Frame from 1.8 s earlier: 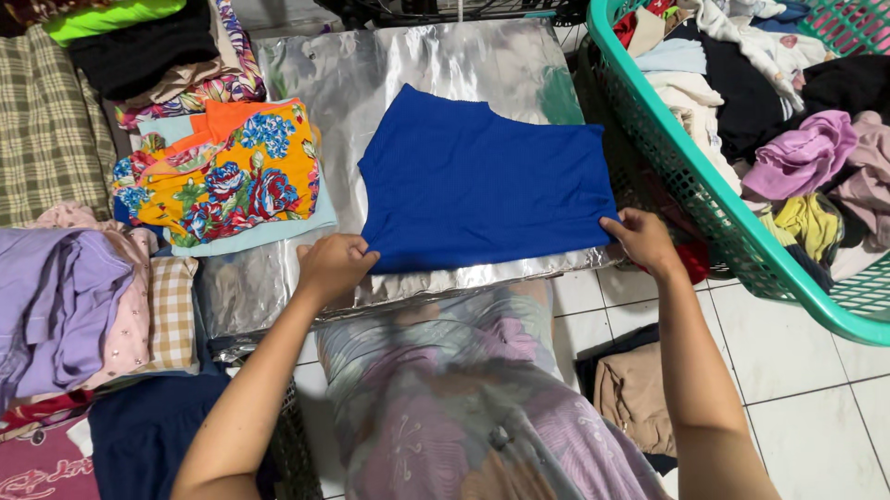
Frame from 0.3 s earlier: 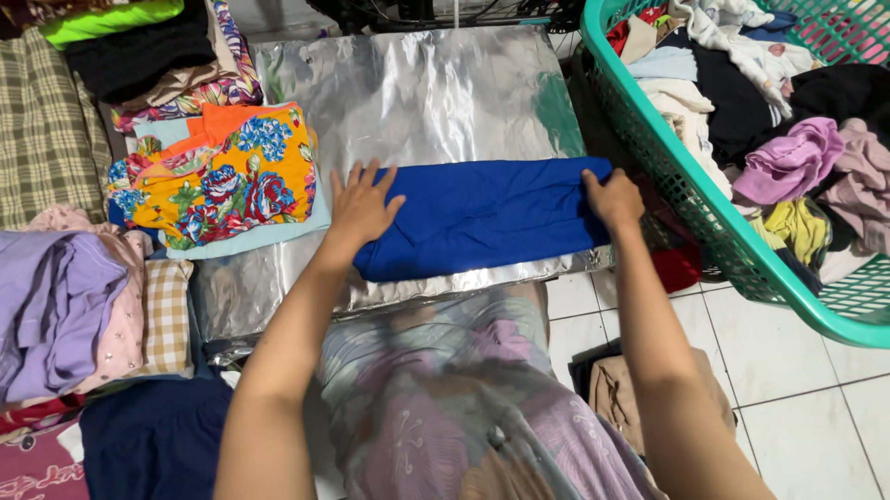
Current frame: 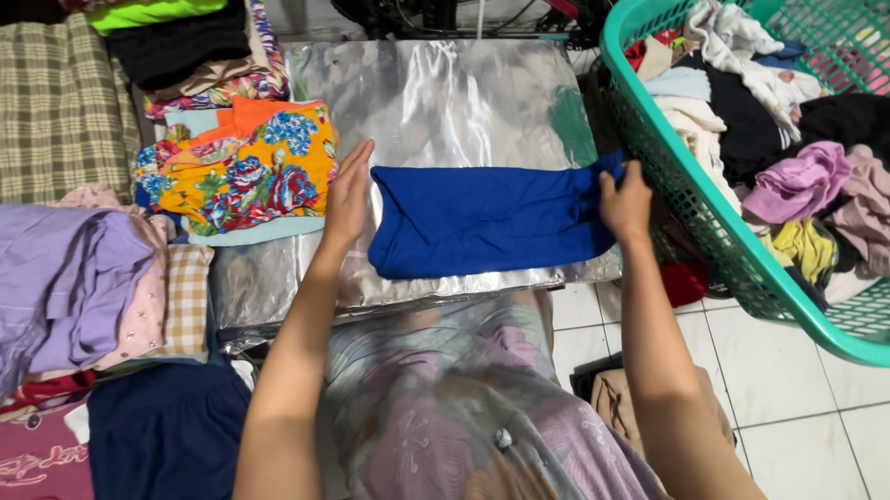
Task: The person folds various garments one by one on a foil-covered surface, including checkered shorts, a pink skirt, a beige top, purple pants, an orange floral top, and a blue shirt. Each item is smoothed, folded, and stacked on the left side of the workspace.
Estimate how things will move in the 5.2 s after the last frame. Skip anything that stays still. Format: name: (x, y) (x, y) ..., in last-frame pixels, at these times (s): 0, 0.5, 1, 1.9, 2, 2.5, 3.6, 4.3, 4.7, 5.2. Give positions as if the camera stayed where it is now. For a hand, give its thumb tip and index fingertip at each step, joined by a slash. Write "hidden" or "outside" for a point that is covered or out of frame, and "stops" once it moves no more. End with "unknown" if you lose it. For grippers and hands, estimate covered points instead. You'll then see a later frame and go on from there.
royal blue shirt: (489, 219) (440, 219) (438, 218) (244, 156) (258, 159) (260, 164) (249, 173) stops
cream shirt with pink and blue sleeves: (694, 133) (694, 133) (694, 133) (694, 133) (694, 133) (694, 133) (710, 172) (846, 145) outside outside
left hand: (363, 164)/(369, 142) (381, 187)/(399, 195) (407, 206)/(382, 206) (214, 139)/(190, 133) (226, 149)/(205, 145) (217, 163)/(185, 154) (692, 169)/(715, 163) (817, 92)/(857, 65) unknown
right hand: (602, 169)/(619, 166) (409, 210)/(415, 174) (478, 214)/(499, 194) (309, 143)/(325, 104) (321, 155)/(333, 113) (665, 123)/(679, 94) (726, 227)/(729, 218) outside outside outside

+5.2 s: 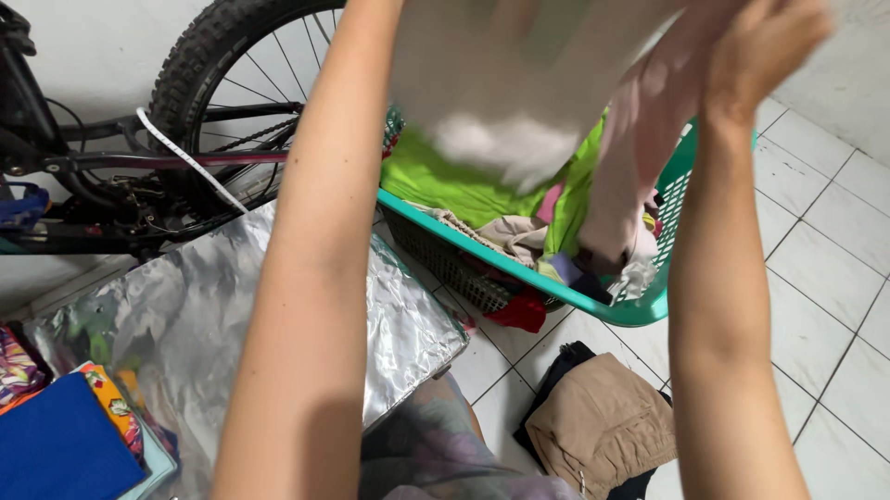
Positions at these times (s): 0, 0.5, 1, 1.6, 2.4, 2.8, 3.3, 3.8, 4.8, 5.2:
cream shirt with pink and blue sleeves: (528, 69) (393, 178) (261, 356) (264, 358) (274, 353) (276, 352) (269, 351) (268, 350) (277, 332) (277, 344)
left hand: (400, 63)/(387, 46) (188, 121)/(183, 109) (146, 346)/(129, 309) outside/(277, 463) (216, 450)/(239, 443) (220, 444)/(236, 437) (219, 442)/(232, 444) (232, 424)/(226, 433) (237, 391)/(187, 379) (228, 395)/(187, 384)
right hand: (750, 8)/(747, 8) (424, 300)/(402, 283) (280, 462)/(259, 441) (445, 316)/(407, 303) (414, 291)/(424, 284) (340, 477)/(345, 449) (308, 260)/(306, 253) (211, 275)/(259, 280) (163, 224)/(154, 220) (159, 226)/(176, 220)

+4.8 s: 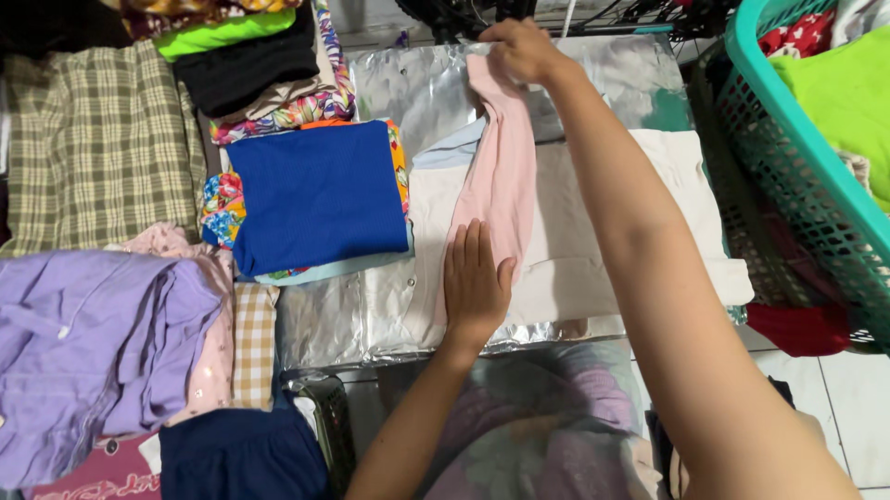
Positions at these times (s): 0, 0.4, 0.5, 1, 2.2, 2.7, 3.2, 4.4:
left hand: (511, 262)/(482, 225) (504, 261)/(479, 229) (507, 260)/(478, 227) (523, 275)/(500, 240) (446, 236)/(436, 241) (528, 277)/(522, 246) (523, 317)/(515, 300) (477, 155)/(455, 116)
right hand: (497, 52)/(488, 42) (497, 53)/(507, 54) (502, 21)/(508, 26) (491, 21)/(501, 28) (512, 236)/(525, 244) (504, 143)/(497, 144) (706, 222)/(700, 231) (636, 150)/(656, 121)

